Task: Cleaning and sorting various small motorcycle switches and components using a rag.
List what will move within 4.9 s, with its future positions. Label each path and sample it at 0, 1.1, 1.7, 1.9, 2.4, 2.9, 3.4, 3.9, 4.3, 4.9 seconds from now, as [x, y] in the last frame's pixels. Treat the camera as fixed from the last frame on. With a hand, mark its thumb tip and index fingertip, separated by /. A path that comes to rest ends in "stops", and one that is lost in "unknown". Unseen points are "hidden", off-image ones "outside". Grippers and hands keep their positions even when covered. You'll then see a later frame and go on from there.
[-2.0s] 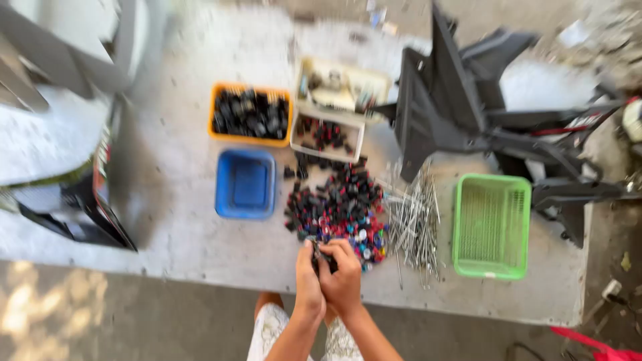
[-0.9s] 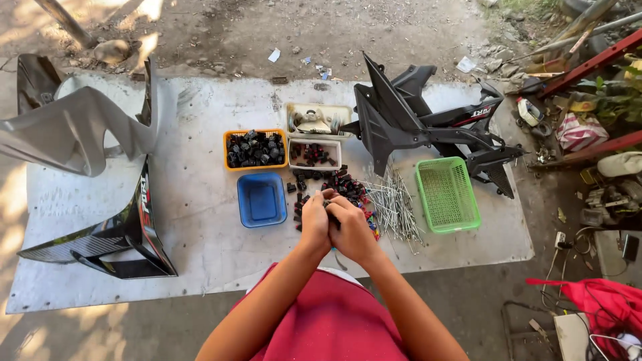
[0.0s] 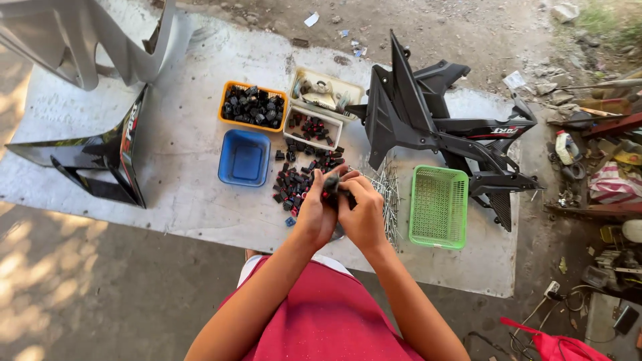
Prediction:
blue-grey rag: [337, 191] [279, 217] [265, 224] [271, 220] [297, 210] [321, 210] [319, 203] [318, 200] [308, 198] [276, 208]
small black and red switch: [326, 194] hidden hidden [258, 192] [299, 189] [292, 180] hidden hidden hidden hidden
small black and red switch: hidden hidden hidden hidden hidden hidden hidden [312, 184] [300, 194] [288, 188]
left hand: [313, 168]/[344, 166] [279, 192]/[283, 144] [265, 200]/[263, 151] [261, 197]/[258, 149] [290, 186]/[301, 189] [286, 174]/[290, 178] [300, 156]/[301, 155] [312, 187]/[312, 184] [299, 197]/[290, 200] [284, 189]/[290, 188]
right hand: [340, 192]/[337, 189] [284, 192]/[281, 191] [269, 200]/[270, 195] [288, 197]/[286, 194] [295, 203]/[297, 210] [333, 182]/[331, 184] [340, 182]/[336, 180] [322, 185]/[326, 182] [305, 193]/[307, 189] [292, 190]/[293, 187]

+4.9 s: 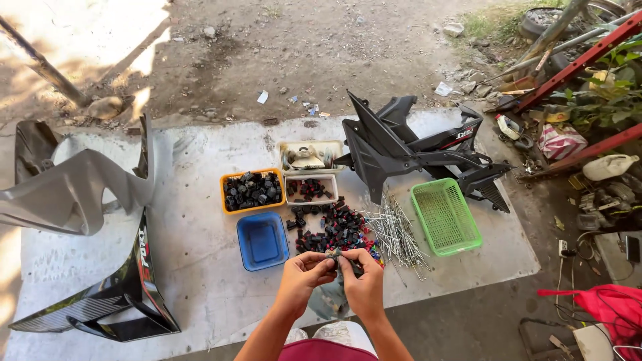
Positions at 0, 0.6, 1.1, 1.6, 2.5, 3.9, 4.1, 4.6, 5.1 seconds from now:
blue-grey rag: [334, 286] [350, 275] [391, 265] [384, 262] [298, 292] [329, 247] [334, 242] [343, 254] [339, 254]
small black and red switch: [330, 261] [335, 254] [371, 256] [361, 253] hidden hidden hidden hidden hidden
left hand: [329, 264]/[331, 260] [339, 255]/[341, 242] [371, 249]/[376, 247] [361, 247]/[373, 242] [328, 231]/[339, 244] [328, 238]/[332, 234] [325, 240]/[327, 232] [336, 250]/[340, 242] [323, 236]/[332, 230]
right hand: [341, 262]/[341, 259] [350, 260]/[350, 255] [389, 245]/[390, 245] [381, 249]/[383, 250] [328, 258]/[327, 261] [338, 235]/[337, 229] [332, 244]/[333, 239] [343, 251]/[343, 247] [342, 230]/[341, 231]

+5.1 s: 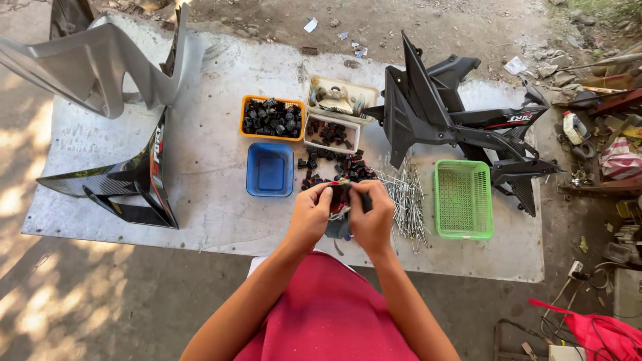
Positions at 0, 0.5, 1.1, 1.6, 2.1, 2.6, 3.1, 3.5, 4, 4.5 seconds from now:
blue-grey rag: [340, 213] [355, 192] [355, 207] [354, 202] [345, 205] [336, 208] [329, 237] [328, 219] [333, 214] [346, 214]
small black and red switch: [335, 193] [348, 181] [343, 187] [348, 195] [333, 191] [325, 196] [306, 178] hidden hidden hidden
small black and red switch: hidden hidden hidden hidden hidden hidden hidden hidden [326, 186] [341, 210]
left hand: [330, 190]/[342, 186] [356, 188]/[352, 170] [347, 187]/[349, 173] [346, 198]/[352, 191] [336, 192]/[339, 186] [330, 201]/[332, 195] [312, 178]/[311, 180] [322, 171]/[324, 167] [332, 190]/[332, 183] [339, 214]/[342, 202]
right hand: [352, 189]/[350, 189] [359, 185]/[355, 182] [362, 194]/[362, 193] [363, 184]/[359, 180] [357, 187]/[353, 185] [343, 187]/[338, 186] [346, 229]/[346, 223] [340, 206]/[339, 200] [346, 206]/[347, 200] [350, 213]/[352, 207]

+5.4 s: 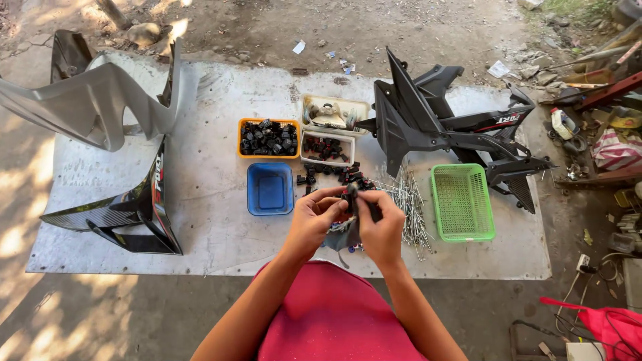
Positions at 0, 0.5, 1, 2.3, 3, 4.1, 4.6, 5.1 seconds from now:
blue-grey rag: [348, 223] [347, 217] [339, 236] [332, 222] [335, 219] [342, 220] [336, 208] [328, 196]
small black and red switch: [346, 199] [343, 199] [335, 196] [316, 147] hidden hidden hidden hidden
small black switch: hidden hidden hidden hidden [332, 181] [341, 208] hidden hidden
left hand: [345, 202]/[346, 189] [344, 196]/[343, 187] [334, 196]/[333, 188] [321, 151]/[314, 147] [336, 185]/[335, 180] [335, 191]/[349, 205] [318, 176]/[328, 184] [307, 179]/[321, 191]
right hand: [358, 200]/[356, 197] [353, 200]/[350, 196] [338, 214]/[333, 210] [347, 216]/[347, 210] [347, 213]/[347, 208] [330, 223]/[331, 222] [343, 194]/[342, 192] [323, 195]/[322, 196]

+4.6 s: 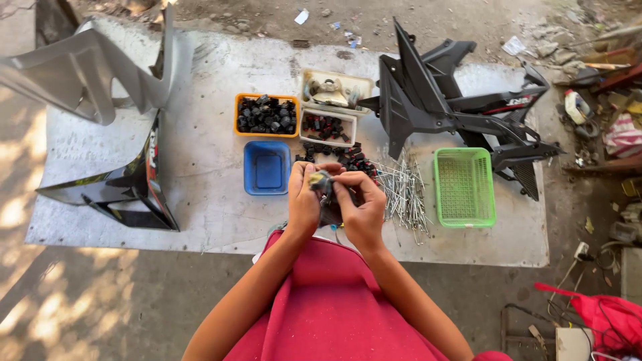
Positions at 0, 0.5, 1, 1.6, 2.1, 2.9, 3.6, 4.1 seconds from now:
blue-grey rag: [327, 199] [318, 187] [328, 214] [320, 219] [326, 216] [328, 210] [331, 210] [341, 199]
chunky black switch: hidden hidden hidden hidden [312, 151] [323, 209] [326, 194] [334, 181]
left hand: [308, 164]/[319, 173] [297, 166]/[311, 180] [315, 172]/[325, 179] [306, 154]/[304, 160] [313, 162]/[307, 147] [322, 208]/[330, 210] [323, 205]/[340, 195] [323, 172]/[333, 191]
right hand: [335, 185]/[333, 182] [312, 185]/[311, 187] [321, 204]/[319, 201] [332, 212]/[329, 209] [341, 211]/[339, 209] [333, 212]/[333, 205] [331, 215]/[327, 215] [343, 194]/[342, 191]

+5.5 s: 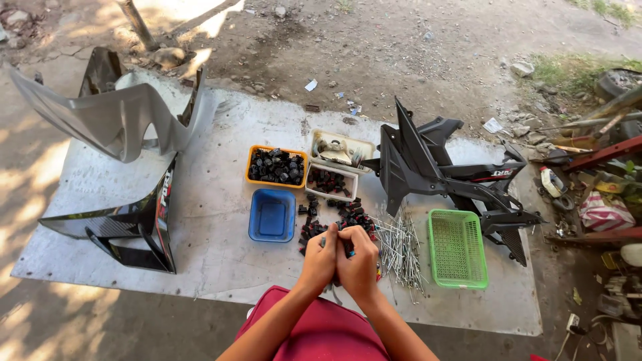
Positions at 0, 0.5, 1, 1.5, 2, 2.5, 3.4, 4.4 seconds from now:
blue-grey rag: [339, 253] [331, 243] [338, 256] [330, 270] [337, 256] [346, 233] [331, 224] [341, 243]
left hand: [335, 228]/[340, 251] [338, 217]/[334, 236] [345, 230]/[343, 236] [341, 241]/[331, 253] [318, 229]/[322, 236] [331, 220]/[334, 235] [324, 214]/[322, 217] [330, 216]/[330, 238]

